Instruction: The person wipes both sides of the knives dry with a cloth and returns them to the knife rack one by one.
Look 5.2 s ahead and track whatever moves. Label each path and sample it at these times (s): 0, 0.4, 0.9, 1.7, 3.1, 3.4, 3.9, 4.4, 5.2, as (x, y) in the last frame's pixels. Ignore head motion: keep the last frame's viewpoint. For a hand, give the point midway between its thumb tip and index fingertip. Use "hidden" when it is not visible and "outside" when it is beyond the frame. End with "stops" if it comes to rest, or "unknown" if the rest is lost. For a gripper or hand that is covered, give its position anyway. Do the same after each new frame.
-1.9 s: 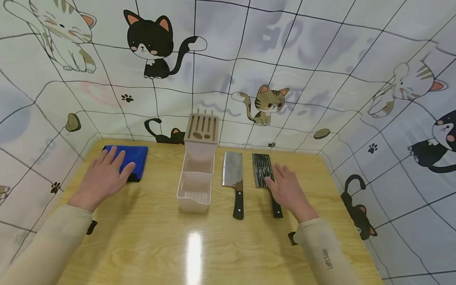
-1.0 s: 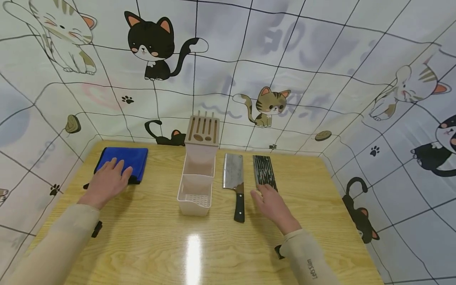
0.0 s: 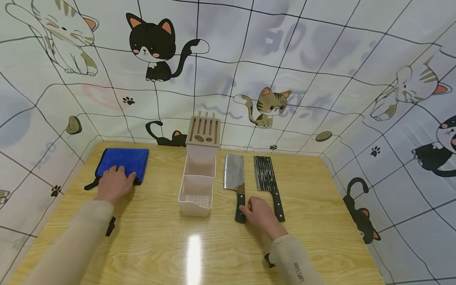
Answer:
blue cloth with black trim: (124, 162) (124, 162) (125, 163) (131, 168) (131, 168) (132, 164) (138, 153) (141, 144) (157, 131)
plain steel cleaver with black handle: (236, 184) (236, 184) (236, 184) (236, 183) (237, 178) (240, 172) (241, 159) (241, 151) (214, 152)
left hand: (130, 172) (132, 175) (133, 177) (134, 185) (133, 180) (132, 173) (135, 165) (138, 151) (155, 136)
right hand: (247, 209) (245, 210) (243, 209) (246, 206) (247, 194) (247, 190) (248, 183) (250, 175) (228, 179)

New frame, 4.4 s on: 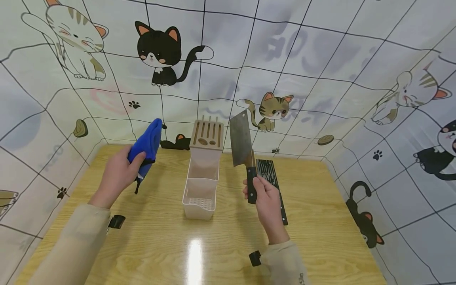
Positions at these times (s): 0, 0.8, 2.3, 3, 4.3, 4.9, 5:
blue cloth with black trim: (148, 146) (164, 133) (199, 136) (199, 143) (184, 117) (179, 124) (180, 125)
plain steel cleaver with black handle: (244, 154) (218, 154) (211, 160) (213, 159) (203, 157) stops
left hand: (144, 154) (160, 138) (208, 148) (208, 154) (193, 124) (188, 132) (189, 134)
right hand: (253, 178) (231, 181) (215, 183) (218, 178) (213, 188) stops

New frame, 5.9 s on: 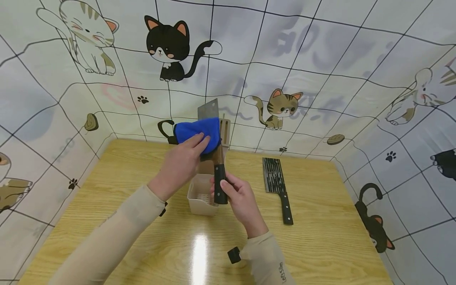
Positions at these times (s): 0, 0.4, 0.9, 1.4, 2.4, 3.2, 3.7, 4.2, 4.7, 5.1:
blue cloth with black trim: (198, 134) (201, 136) (199, 133) (199, 136) (205, 150) (202, 142) (195, 130) (188, 116) (183, 108) (184, 109)
plain steel cleaver with black handle: (214, 155) (215, 156) (213, 156) (214, 156) (214, 127) (207, 122) (207, 156) (202, 152) stops
left hand: (207, 146) (209, 148) (208, 144) (210, 148) (217, 165) (212, 153) (205, 141) (197, 126) (190, 116) (191, 118)
right hand: (220, 176) (219, 174) (216, 180) (216, 178) (220, 173) (217, 178) (214, 184) stops

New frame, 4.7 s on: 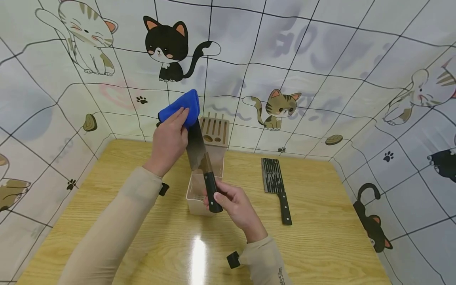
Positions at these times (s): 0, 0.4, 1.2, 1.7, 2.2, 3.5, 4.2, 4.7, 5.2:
blue cloth with black trim: (182, 108) (182, 109) (180, 110) (172, 107) (168, 110) (186, 134) (197, 142) stops
plain steel cleaver with black handle: (199, 154) (200, 155) (204, 158) (204, 154) (207, 152) (210, 157) (207, 167) stops
left hand: (189, 116) (190, 118) (184, 120) (175, 117) (177, 119) (200, 149) (211, 158) (216, 156) (212, 157)

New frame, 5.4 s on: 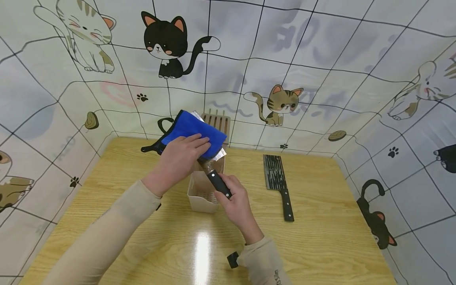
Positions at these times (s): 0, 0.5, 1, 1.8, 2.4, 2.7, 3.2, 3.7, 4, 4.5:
blue cloth with black trim: (193, 135) (187, 126) (180, 119) (183, 121) (188, 129) (194, 134) (197, 140) (188, 129) (183, 123) (178, 118)
plain steel cleaver with black handle: (209, 160) (208, 153) (206, 150) (208, 150) (211, 152) (212, 158) (213, 164) (211, 153) (208, 150) (206, 149)
left hand: (207, 149) (199, 139) (191, 128) (195, 132) (202, 141) (207, 150) (210, 154) (200, 142) (195, 135) (190, 127)

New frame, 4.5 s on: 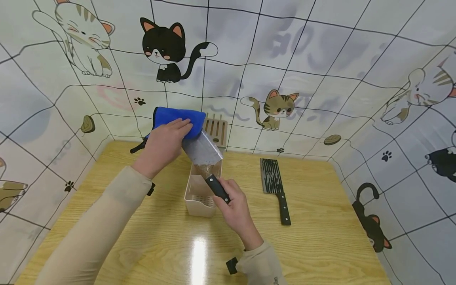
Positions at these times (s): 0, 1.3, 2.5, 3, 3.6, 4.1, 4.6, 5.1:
blue cloth with black trim: (176, 122) (191, 148) (196, 162) (187, 153) (189, 154) (198, 162) (197, 158) (190, 149)
plain steel cleaver with black handle: (203, 153) (199, 129) (201, 137) (198, 133) (200, 133) (200, 135) (200, 134) (197, 131)
left hand: (188, 131) (207, 158) (210, 173) (203, 161) (207, 164) (215, 175) (213, 169) (206, 158)

